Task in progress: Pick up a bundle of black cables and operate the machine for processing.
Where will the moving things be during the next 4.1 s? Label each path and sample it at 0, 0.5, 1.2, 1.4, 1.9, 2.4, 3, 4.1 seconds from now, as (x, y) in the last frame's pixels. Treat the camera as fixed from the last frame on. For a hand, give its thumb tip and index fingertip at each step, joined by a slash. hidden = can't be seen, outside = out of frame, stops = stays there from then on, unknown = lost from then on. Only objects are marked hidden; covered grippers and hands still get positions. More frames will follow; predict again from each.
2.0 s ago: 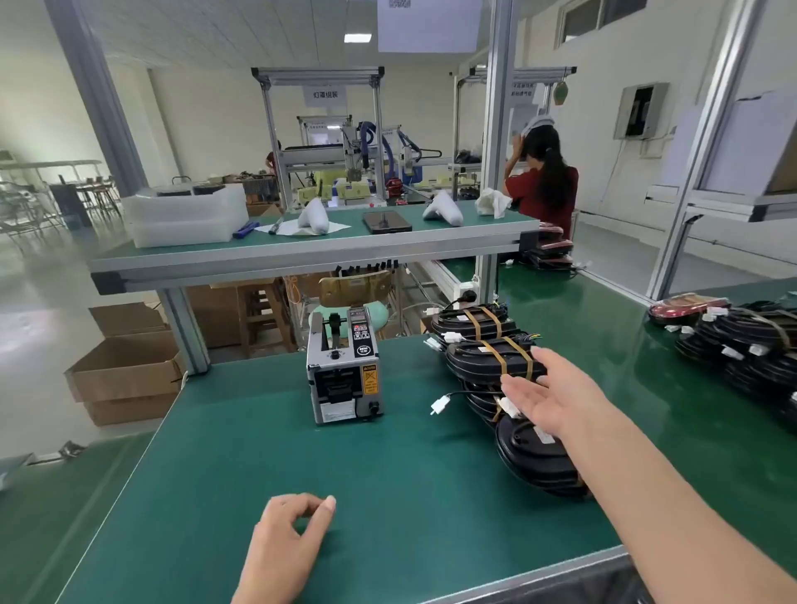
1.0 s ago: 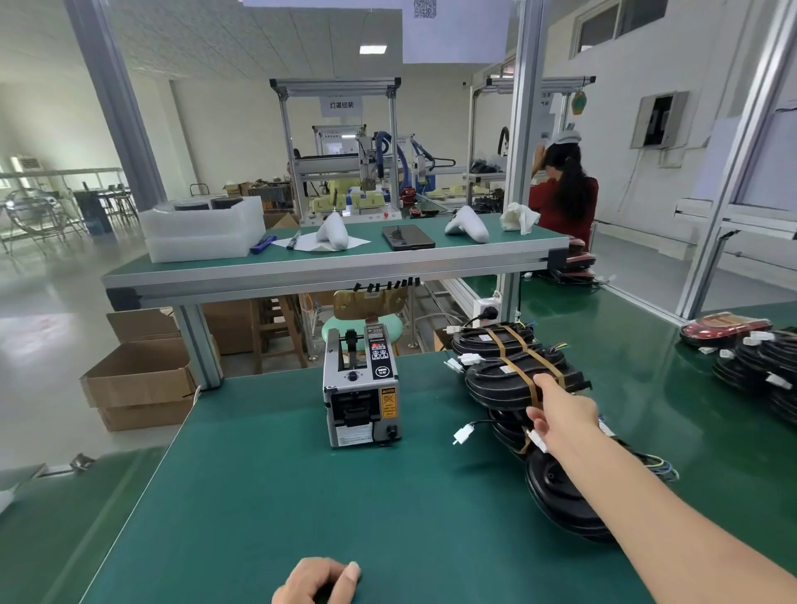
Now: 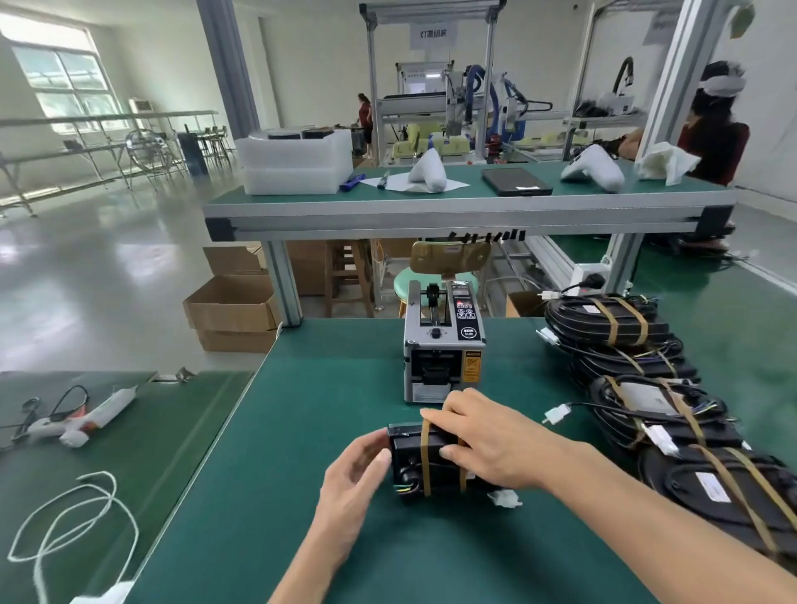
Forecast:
left hand: (392, 452)/(393, 433) (414, 455)/(413, 432) (416, 461)/(416, 439) (416, 462)/(417, 439) (419, 466)/(418, 440) stops
right hand: (438, 446)/(421, 407) (445, 388)/(440, 396) (440, 368)/(443, 369) (439, 367)/(443, 369) (439, 369)/(444, 372) (423, 439)/(422, 445) (412, 442)/(414, 458) (407, 449)/(412, 462)

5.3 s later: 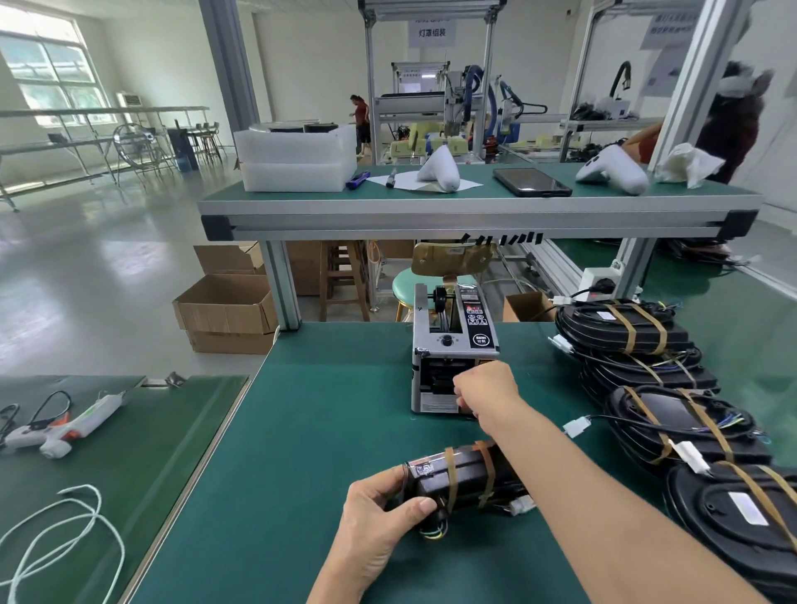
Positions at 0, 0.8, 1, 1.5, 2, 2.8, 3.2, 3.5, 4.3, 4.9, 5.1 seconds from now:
black oval housing bundle with cable and tan rubber bands: (467, 478) (467, 480) (468, 477) (470, 479) (470, 480) (469, 478) (468, 478) (468, 479) (464, 477) (460, 460) (441, 464)
right hand: (464, 390)/(459, 388) (450, 373)/(462, 374) (465, 370)/(469, 375) (515, 450)/(517, 457) (505, 447)/(504, 447) (504, 437)/(507, 457) (506, 434)/(514, 455) (498, 435)/(512, 446) (508, 426)/(501, 438) (473, 406)/(491, 391) (444, 415)/(465, 400)

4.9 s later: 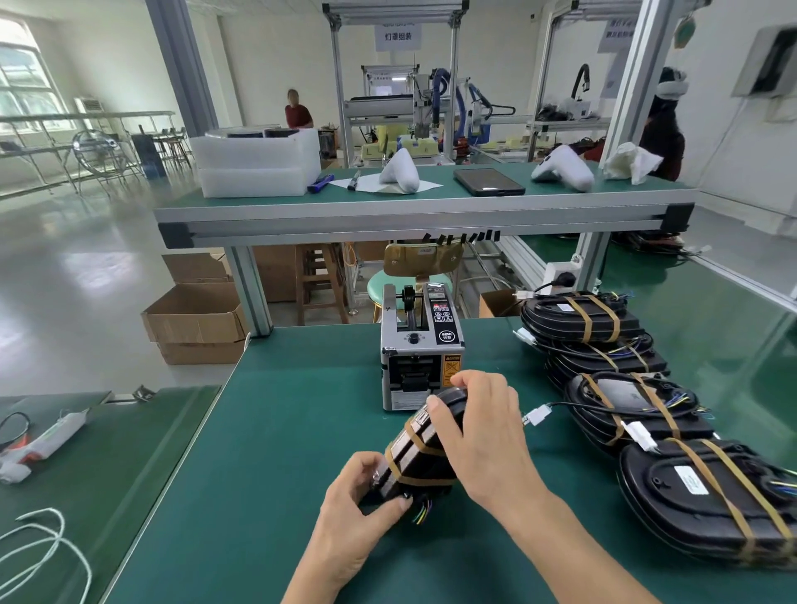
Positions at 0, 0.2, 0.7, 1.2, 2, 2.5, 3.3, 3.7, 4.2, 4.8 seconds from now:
black oval housing bundle with cable and tan rubber bands: (426, 453) (406, 459) (392, 469) (397, 465) (397, 464) (402, 469) (400, 473) stops
left hand: (409, 502)/(395, 467) (404, 490)/(395, 453) (388, 477)/(382, 441) (394, 479)/(388, 450) (396, 480)/(388, 450) (398, 482)/(388, 459) (398, 480)/(390, 457) (395, 478)/(385, 454) stops
right hand: (435, 400)/(453, 384) (406, 410)/(428, 395) (381, 374)/(394, 397) (424, 375)/(424, 378) (418, 377)/(420, 378) (449, 378)/(448, 382) (415, 422)/(414, 435) (415, 423)/(415, 431) (416, 425)/(419, 443) (419, 428)/(425, 444)

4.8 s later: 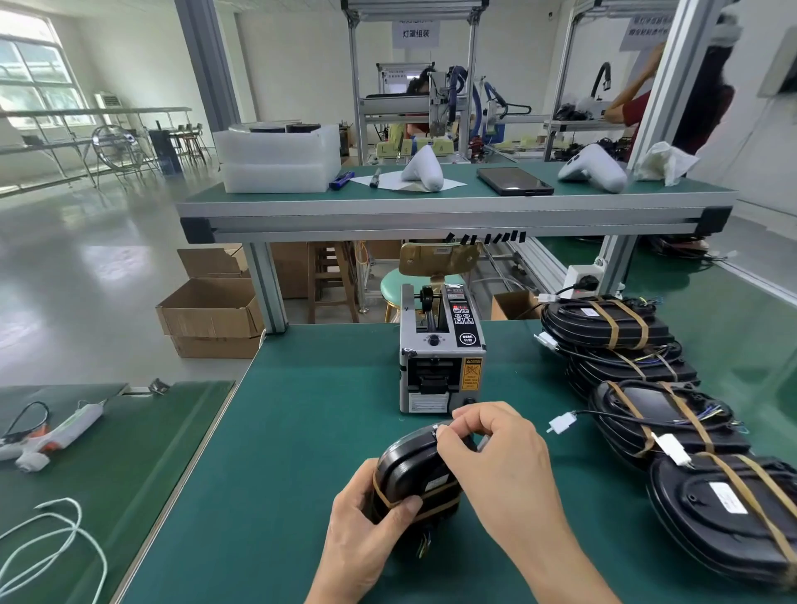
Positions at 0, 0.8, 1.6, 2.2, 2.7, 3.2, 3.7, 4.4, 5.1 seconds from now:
black oval housing bundle with cable and tan rubber bands: (418, 479) (419, 479) (419, 476) (418, 474) (419, 475) (418, 473) (414, 469) (420, 472) (461, 477)
left hand: (418, 487)/(403, 458) (419, 490)/(406, 458) (414, 488)/(403, 459) (410, 484)/(399, 458) (413, 485)/(401, 456) (413, 484)/(401, 451) (413, 482)/(403, 450) (416, 489)/(406, 456) (438, 513)/(429, 462)
right hand: (444, 434)/(450, 451) (452, 425)/(452, 420) (439, 376)/(440, 378) (437, 377)/(437, 375) (448, 398)/(450, 401) (438, 377)/(439, 378) (437, 378)/(439, 379) (441, 425)/(433, 422) (448, 414)/(446, 425)

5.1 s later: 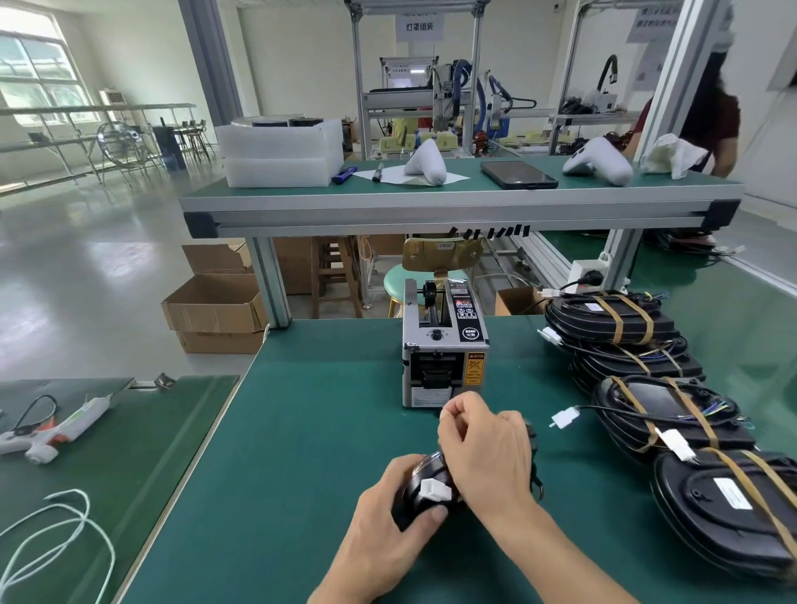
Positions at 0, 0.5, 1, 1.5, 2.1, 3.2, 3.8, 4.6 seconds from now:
black oval housing bundle with cable and tan rubber bands: (463, 471) (468, 482) (467, 482) (467, 480) (465, 480) (469, 483) (463, 483) (478, 481)
left hand: (440, 506)/(431, 455) (444, 500)/(434, 466) stops
right hand: (450, 408)/(449, 419) (469, 461)/(465, 462) (455, 471)/(455, 489) (454, 473)/(458, 493) (443, 468)/(453, 492) (458, 377)/(449, 387) (440, 372)/(449, 371) (491, 373)/(491, 378)

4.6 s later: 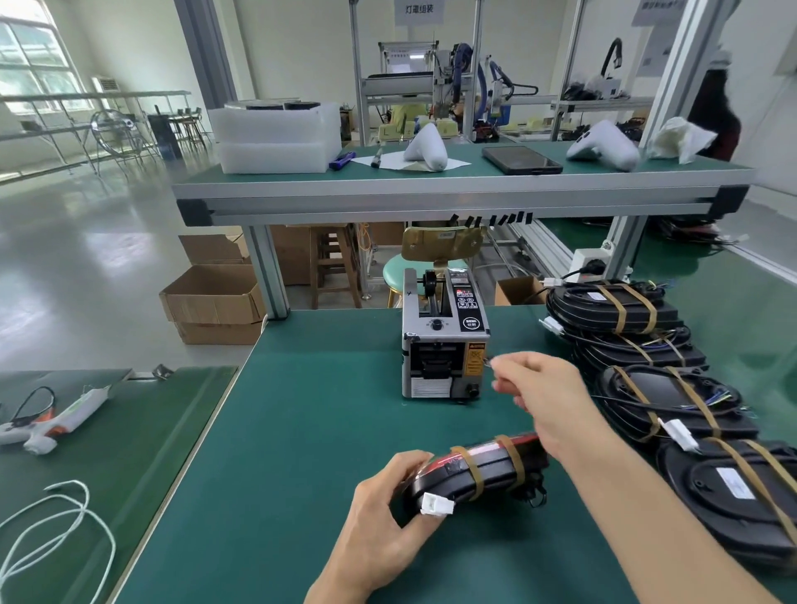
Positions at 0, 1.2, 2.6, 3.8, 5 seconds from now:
black oval housing bundle with cable and tan rubber bands: (478, 471) (478, 466) (477, 465) (474, 455) (446, 455)
left hand: (446, 493)/(435, 459) (441, 497)/(431, 460) (443, 495)/(433, 459) (439, 497)/(428, 456) (414, 472)/(416, 441)
right hand: (492, 363)/(492, 368) (535, 433)/(538, 422) (534, 438)/(538, 445) (516, 412)/(501, 402) (479, 351)/(472, 353)

